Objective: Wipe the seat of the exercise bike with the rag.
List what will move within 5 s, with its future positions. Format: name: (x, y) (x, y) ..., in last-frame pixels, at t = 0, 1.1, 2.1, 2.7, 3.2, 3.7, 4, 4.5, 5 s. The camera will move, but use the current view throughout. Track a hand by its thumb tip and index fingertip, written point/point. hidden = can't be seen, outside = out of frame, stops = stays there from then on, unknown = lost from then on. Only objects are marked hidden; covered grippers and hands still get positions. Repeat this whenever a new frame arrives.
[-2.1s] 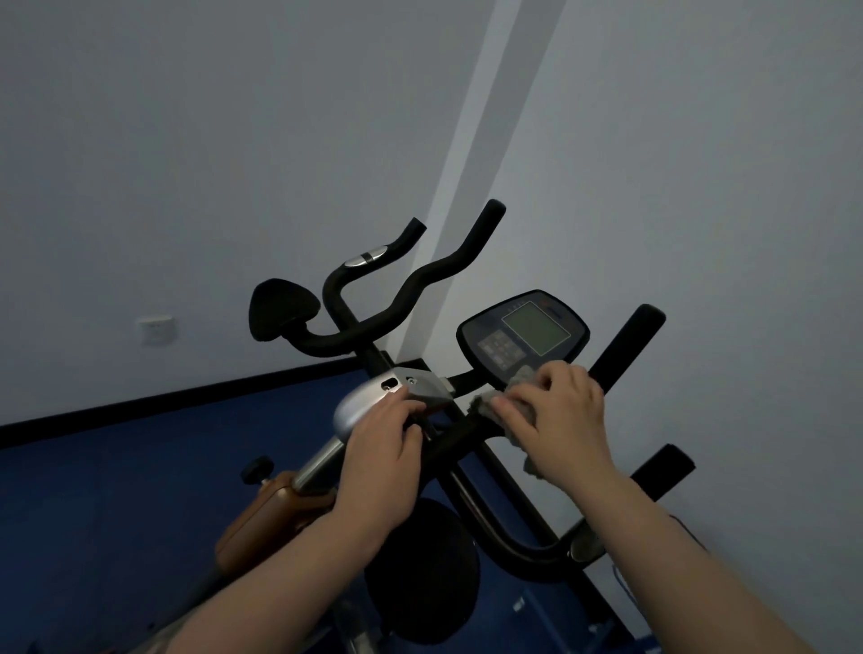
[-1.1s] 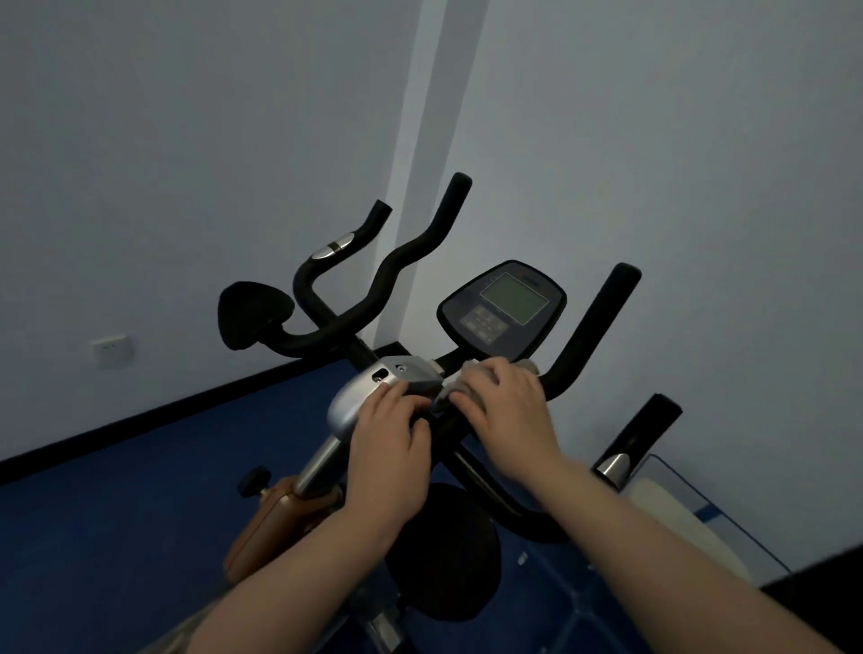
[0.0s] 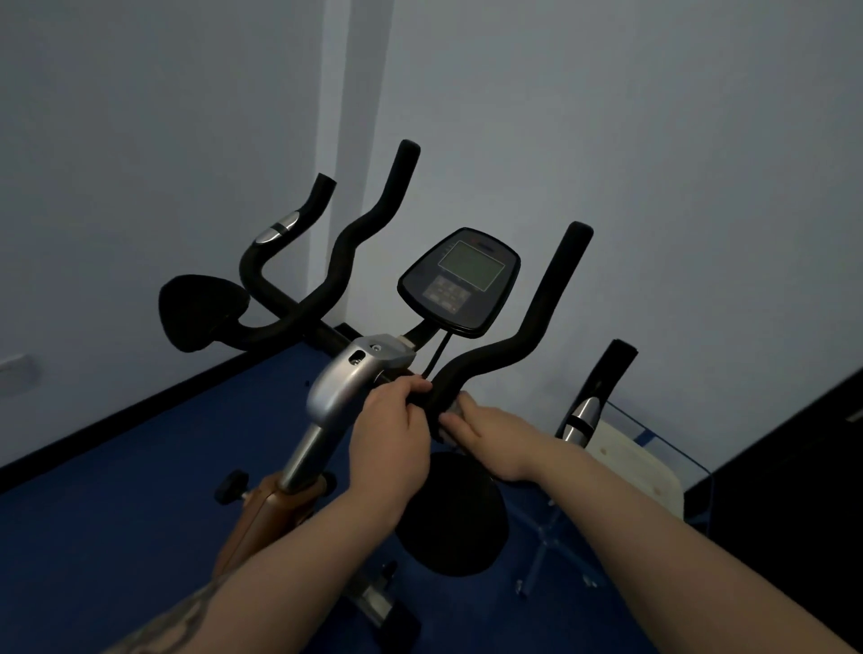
grey rag: (453, 421) (544, 427) (496, 337) (516, 324) (528, 330) (565, 298) (553, 298) (556, 268) (532, 328)
left hand: (411, 402)/(431, 379) (457, 376)/(457, 354) (441, 365)/(440, 368) (438, 363)/(444, 373) (474, 347)/(480, 332) (505, 331)/(499, 348) (507, 331)/(502, 345) (505, 332)/(499, 345) (475, 353)/(487, 335)
right hand: (437, 416)/(443, 413) (558, 432)/(546, 405) (476, 335)/(468, 330) (513, 327)/(506, 305) (529, 339)/(523, 322) (564, 279)/(556, 273) (556, 294)/(550, 287) (558, 273)/(556, 264) (528, 323)/(524, 321)

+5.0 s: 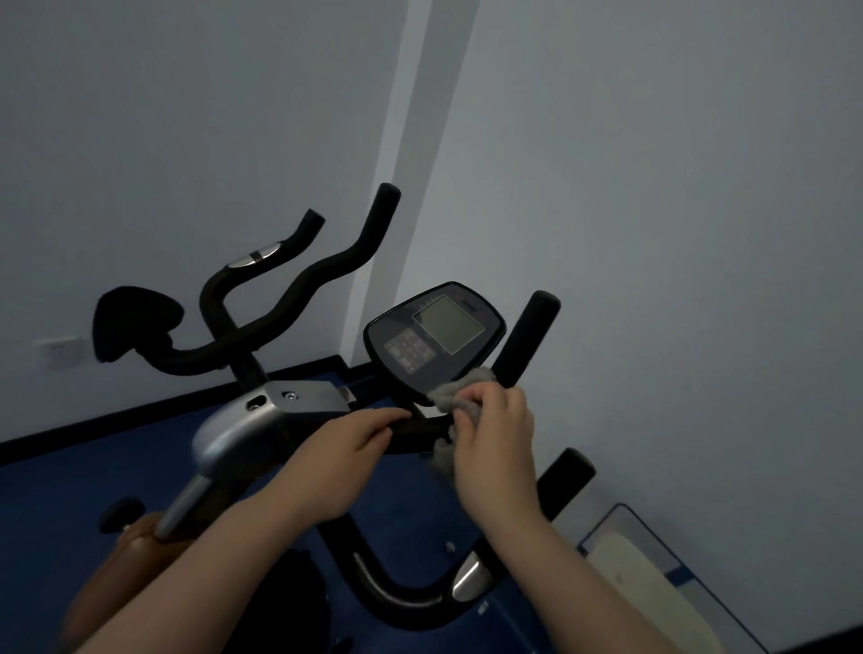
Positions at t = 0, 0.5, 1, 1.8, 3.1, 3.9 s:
grey rag: (460, 409) (400, 443) (333, 484) (364, 558) (410, 587) (486, 520)
left hand: (389, 425)/(415, 406) (329, 475)/(345, 417) (256, 496)/(282, 476) (240, 498)/(279, 480) (221, 518)/(268, 506) (218, 518)/(265, 504)
right hand: (456, 402)/(451, 398) (396, 427)/(394, 418) (333, 493)/(323, 487) (357, 580)/(353, 515) (406, 612)/(401, 558) (479, 537)/(475, 515)

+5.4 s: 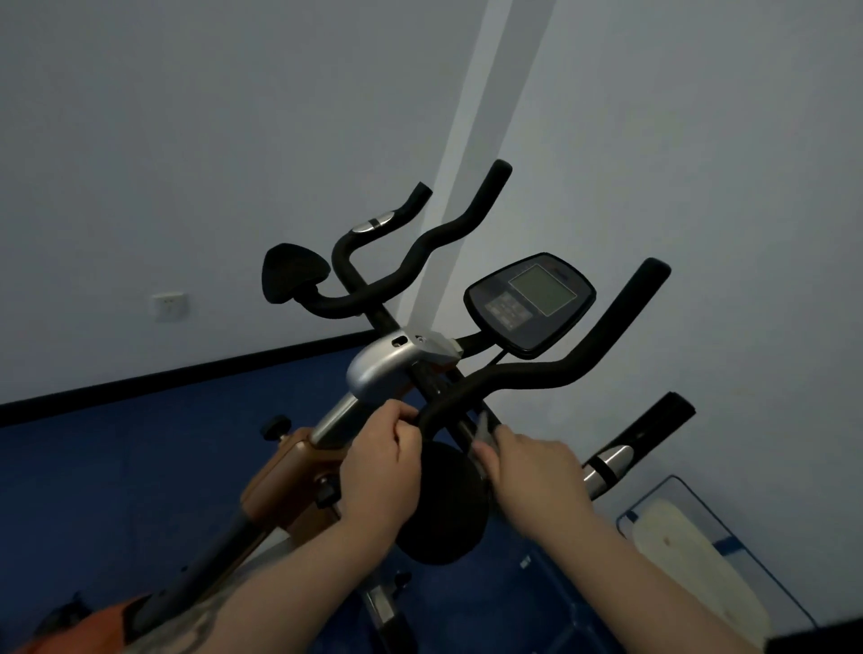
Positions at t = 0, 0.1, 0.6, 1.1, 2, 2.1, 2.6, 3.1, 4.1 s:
grey rag: (485, 437) (465, 431) (476, 436) (487, 442) (431, 384) (422, 377) (462, 392) (611, 506) (588, 621)
left hand: (404, 422)/(427, 426) (406, 422)/(428, 425) (407, 424)/(426, 427) (414, 421)/(428, 426) (372, 371)/(379, 327) (373, 372)/(379, 327) (424, 378)/(439, 352) (629, 526)/(593, 501) (551, 599)/(547, 643)
right hand: (473, 441)/(495, 448) (463, 421)/(466, 411) (464, 445)/(479, 443) (476, 445)/(485, 451) (436, 390)/(439, 382) (433, 389)/(421, 374) (472, 339)/(466, 364) (637, 438)/(607, 450) (629, 593)/(609, 558)

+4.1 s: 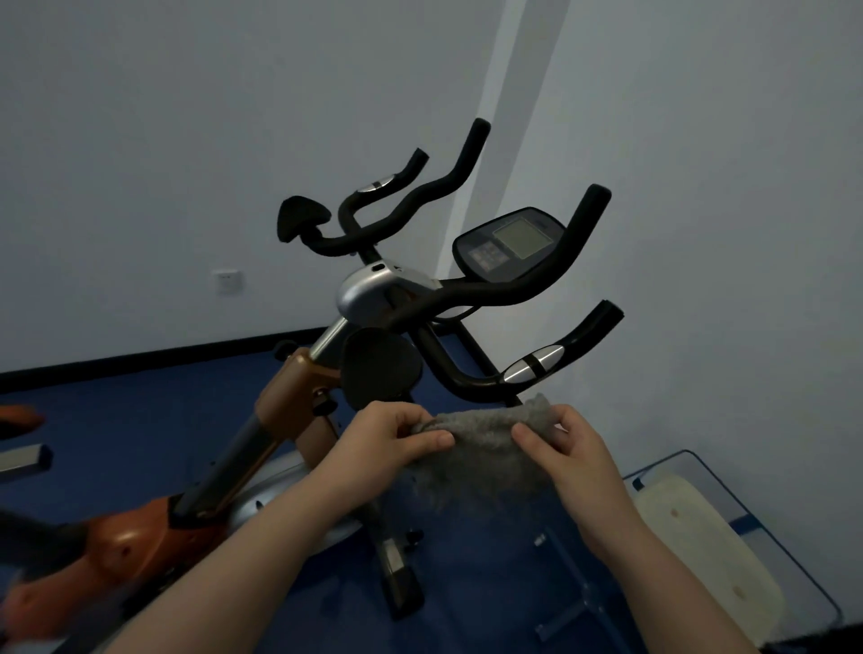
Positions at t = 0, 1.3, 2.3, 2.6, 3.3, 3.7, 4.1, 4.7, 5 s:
grey rag: (483, 452) (331, 532) outside outside outside outside outside outside outside
left hand: (455, 434)/(439, 454) (312, 475)/(331, 478) outside outside outside outside outside outside outside
right hand: (517, 429)/(518, 418) (396, 518)/(397, 533) outside outside outside outside outside outside outside

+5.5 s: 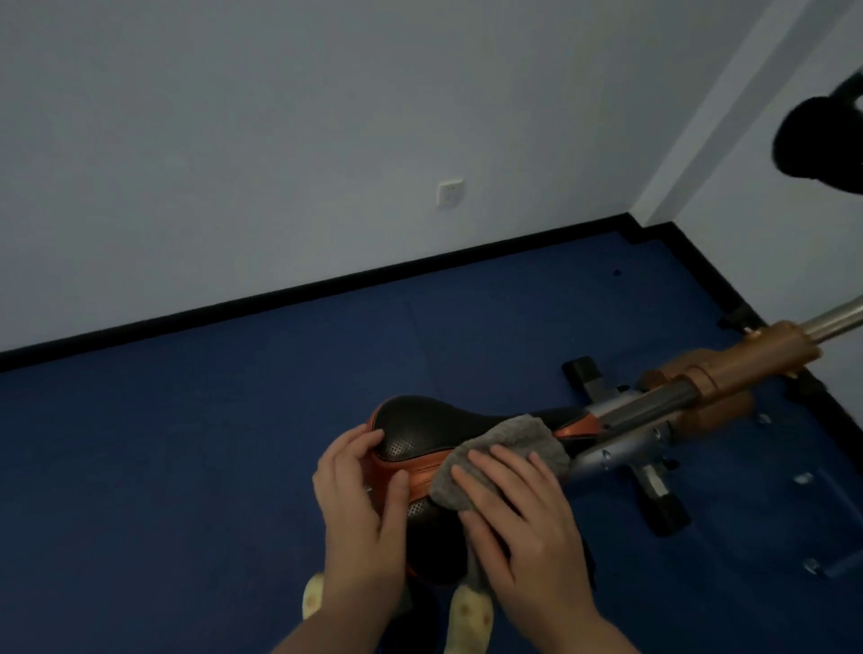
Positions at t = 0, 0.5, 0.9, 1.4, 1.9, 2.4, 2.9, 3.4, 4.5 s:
grey rag: (496, 465) (493, 443) (458, 437) (462, 446) (542, 438) (523, 466) (515, 494) (497, 492) (464, 479)
left hand: (400, 474)/(391, 435) (400, 474)/(374, 431) (399, 469)/(374, 430) (395, 475)/(381, 434) (434, 443)/(444, 409) (409, 425)/(437, 399) (408, 424)/(432, 402) (399, 433)/(430, 402) (398, 427)/(424, 394)
right hand: (467, 504)/(454, 465) (460, 478)/(439, 442) (429, 458)/(405, 425) (433, 472)/(403, 440) (510, 457)/(515, 402) (491, 467)/(541, 427) (510, 483)/(540, 456) (481, 498)/(523, 468) (437, 489)/(450, 440)

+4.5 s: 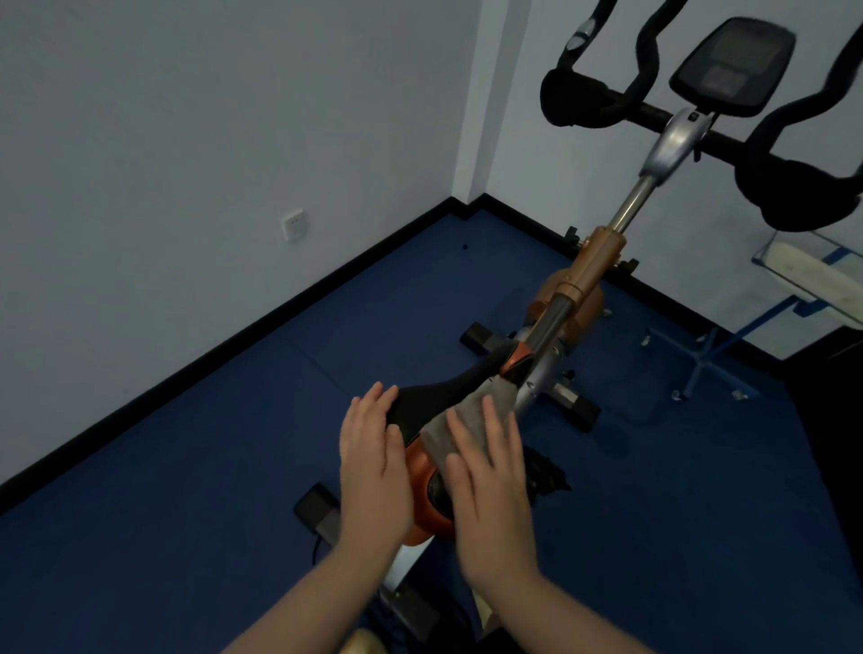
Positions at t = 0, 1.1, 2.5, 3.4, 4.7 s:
grey rag: (468, 426) (430, 402) (362, 442) (375, 428) (466, 426)
left hand: (387, 423)/(395, 385) (487, 474)/(413, 460) (481, 476)/(426, 472) (489, 486)/(450, 463) (416, 472)/(401, 396)
right hand: (452, 446)/(441, 404) (414, 403)/(377, 393) (347, 463)/(352, 474) (359, 476)/(350, 479) (449, 457)/(427, 414)

